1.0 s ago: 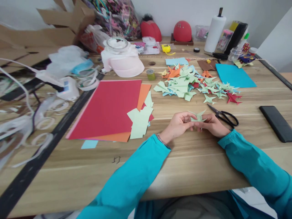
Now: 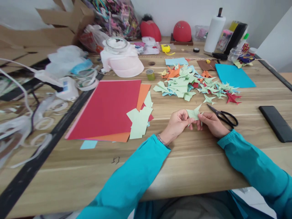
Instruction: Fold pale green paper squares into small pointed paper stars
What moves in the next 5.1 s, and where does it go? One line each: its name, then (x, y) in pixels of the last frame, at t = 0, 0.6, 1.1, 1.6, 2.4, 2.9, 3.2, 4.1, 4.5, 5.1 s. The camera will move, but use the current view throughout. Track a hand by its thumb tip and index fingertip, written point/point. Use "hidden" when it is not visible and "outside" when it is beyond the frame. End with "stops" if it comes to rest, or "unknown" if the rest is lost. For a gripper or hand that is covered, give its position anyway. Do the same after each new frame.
pale green folded paper star: (194, 114) (196, 114) (196, 114) (194, 113) (193, 111) (191, 111) (190, 112) (190, 109) stops
left hand: (198, 119)/(185, 120) (197, 118)/(188, 119) (197, 119)/(188, 119) (197, 119)/(187, 118) (193, 115)/(192, 114) (194, 115)/(191, 114) (194, 117)/(190, 112) (194, 116)/(193, 116) (194, 117)/(194, 117) (194, 114)/(193, 113)
right hand: (198, 115)/(199, 127) (196, 119)/(198, 127) (195, 120)/(199, 128) (199, 114)/(198, 125) (198, 116)/(199, 115) (196, 120)/(197, 118) (194, 120)/(194, 119) (196, 117)/(195, 117) (195, 118)/(195, 117) (196, 117)/(198, 116)

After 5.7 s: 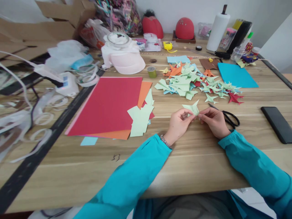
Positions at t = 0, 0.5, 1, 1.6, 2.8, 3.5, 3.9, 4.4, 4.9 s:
pale green folded paper star: (193, 108) (193, 108) (194, 109) (193, 109) (195, 110) (195, 111) (196, 115) (194, 110) (194, 109)
left hand: (197, 116)/(193, 115) (197, 115)/(194, 115) (197, 115)/(194, 115) (196, 114)/(193, 114) (198, 116)/(192, 114) (198, 116)/(192, 114) (200, 121)/(195, 118) (197, 115)/(193, 113) (192, 118)/(196, 111)
right hand: (198, 115)/(200, 115) (199, 115)/(201, 115) (198, 115)/(201, 115) (198, 115)/(201, 115) (198, 118)/(198, 121) (202, 114)/(199, 118) (198, 116)/(201, 121) (202, 112)/(199, 113) (200, 115)/(200, 110)

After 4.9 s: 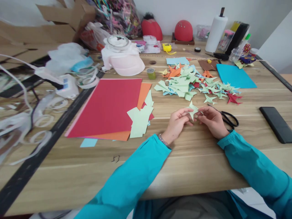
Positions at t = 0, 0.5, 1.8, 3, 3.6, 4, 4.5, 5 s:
left hand: (191, 119)/(195, 111) (196, 117)/(197, 111) (198, 119)/(197, 114) (196, 116)/(192, 117) (196, 115)/(192, 117) (194, 113)/(190, 115) (196, 115)/(192, 110) (194, 114)/(193, 114)
right hand: (199, 116)/(199, 111) (199, 114)/(200, 112) (198, 116)/(199, 115) (196, 116)/(197, 118) (195, 118)/(196, 118) (200, 113)/(199, 121) (197, 117)/(197, 118) (196, 119)/(198, 120)

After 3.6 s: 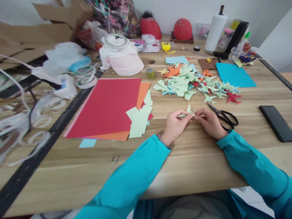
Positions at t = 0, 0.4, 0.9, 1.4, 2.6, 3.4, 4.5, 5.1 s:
pale green folded paper star: (189, 112) (188, 112) (189, 113) (190, 114) (191, 115) (190, 120) (195, 125) (195, 126)
left hand: (195, 115)/(191, 116) (193, 113)/(189, 115) (195, 115)/(192, 110) (194, 114)/(192, 113) (194, 113)/(194, 115) (194, 114)/(194, 116) (197, 120)/(198, 121) (197, 123)/(198, 125)
right hand: (195, 117)/(196, 118) (200, 112)/(199, 121) (196, 117)/(197, 117) (195, 118)/(197, 120) (195, 119)/(196, 122) (193, 122)/(196, 126) (197, 119)/(198, 119) (197, 120)/(201, 123)

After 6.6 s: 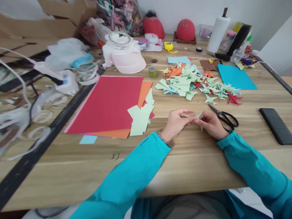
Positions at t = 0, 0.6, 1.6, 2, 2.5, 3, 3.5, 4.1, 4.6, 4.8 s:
pale green folded paper star: (197, 117) (198, 115) (194, 114) (190, 114) (188, 112) (189, 113) (193, 115) (194, 114) stops
left hand: (197, 118)/(194, 113) (192, 110)/(193, 108) (196, 114)/(192, 111) (196, 116)/(193, 114) (193, 112)/(190, 111) (194, 113)/(191, 113) (199, 117)/(195, 117) (198, 118)/(194, 113) (198, 117)/(193, 114) (196, 114)/(192, 113)

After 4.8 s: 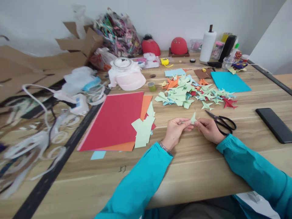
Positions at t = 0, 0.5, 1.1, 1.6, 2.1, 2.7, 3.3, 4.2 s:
left hand: (193, 122)/(190, 121) (192, 120)/(189, 112) (191, 116)/(193, 121) (192, 121)/(192, 116) (192, 119)/(192, 119) (194, 124)/(192, 121) (193, 124)/(192, 123) (193, 119)/(191, 119)
right hand: (195, 123)/(199, 131) (194, 122)/(197, 131) (192, 126)/(194, 132) (194, 122)/(198, 131) (192, 126)/(199, 133) (195, 123)/(198, 131) (194, 124)/(192, 123) (193, 118)/(194, 119)

